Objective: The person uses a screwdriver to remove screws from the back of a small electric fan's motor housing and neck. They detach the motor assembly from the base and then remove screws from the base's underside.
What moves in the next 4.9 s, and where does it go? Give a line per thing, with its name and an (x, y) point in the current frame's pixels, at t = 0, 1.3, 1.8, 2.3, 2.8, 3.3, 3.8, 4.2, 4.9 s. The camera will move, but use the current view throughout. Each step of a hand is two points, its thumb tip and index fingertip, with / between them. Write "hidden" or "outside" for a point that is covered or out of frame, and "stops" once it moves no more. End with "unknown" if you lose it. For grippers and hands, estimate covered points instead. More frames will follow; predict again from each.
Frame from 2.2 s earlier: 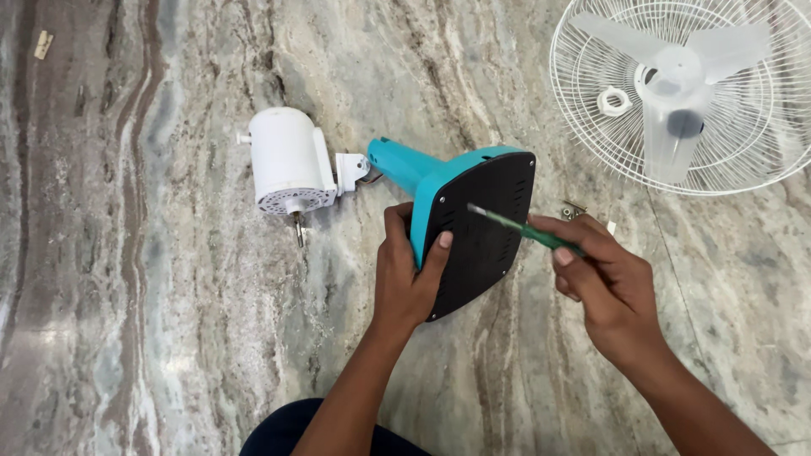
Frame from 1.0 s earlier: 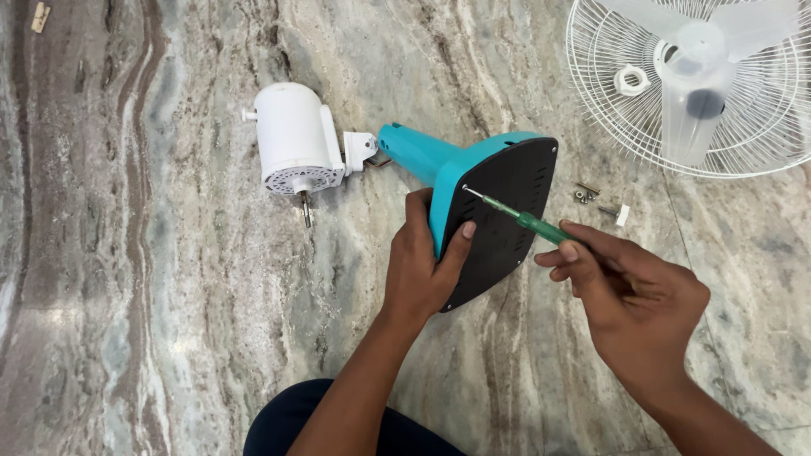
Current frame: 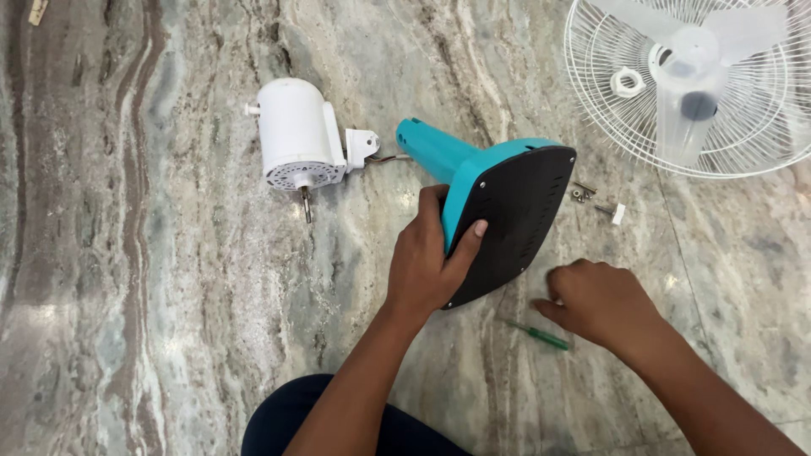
teal fan base with black underside: (499, 213) (494, 220) (483, 222) (465, 226) stops
green-handled screwdriver: (537, 333) (536, 238) (510, 227) (473, 220) (465, 215) (461, 217) (458, 213) (479, 228) (476, 221)
left hand: (484, 221)/(453, 193) (478, 221)/(450, 210) (481, 228)/(448, 153) (465, 218)/(441, 163) stops
right hand: (537, 314)/(563, 310) (550, 262)/(549, 230) (493, 224)/(500, 222) (468, 219)/(473, 222) (494, 240)/(473, 208) (468, 232)/(474, 230) (493, 251)/(463, 209) (467, 232)/(466, 213) (476, 228)/(471, 212)

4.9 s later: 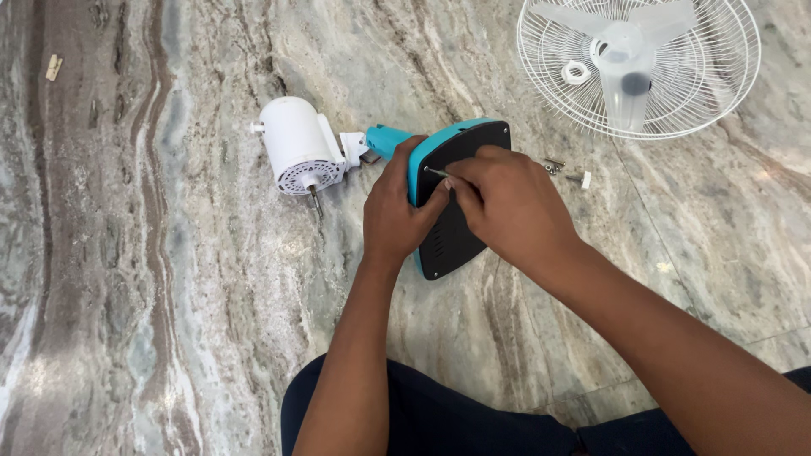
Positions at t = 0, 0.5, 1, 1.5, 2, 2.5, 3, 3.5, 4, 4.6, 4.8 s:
teal fan base with black underside: (447, 187) (446, 190) (419, 188) (404, 200) (403, 203) (403, 204) (403, 202) stops
green-handled screwdriver: (456, 180) (457, 184) (419, 176) (409, 180) (404, 179) (407, 181) (407, 181) (407, 180) stops
white fan motor housing: (300, 146) (300, 146) (265, 155) (226, 171) stops
left hand: (450, 181)/(423, 138) (448, 184)/(420, 137) (417, 180)/(386, 139) (405, 185)/(381, 150) (405, 191)/(382, 157) (406, 191)/(383, 158) (406, 188)/(382, 158) (407, 187)/(382, 157) (406, 184)/(382, 155) stops
right hand: (458, 186)/(452, 175) (453, 194)/(455, 184) (431, 186)/(423, 178) (423, 192)/(415, 184) (424, 187)/(408, 172) (422, 188)/(408, 175) (415, 188)/(415, 184) (414, 192)/(421, 188) (414, 186)/(418, 181) (413, 189)/(413, 177) (419, 187)/(411, 173)

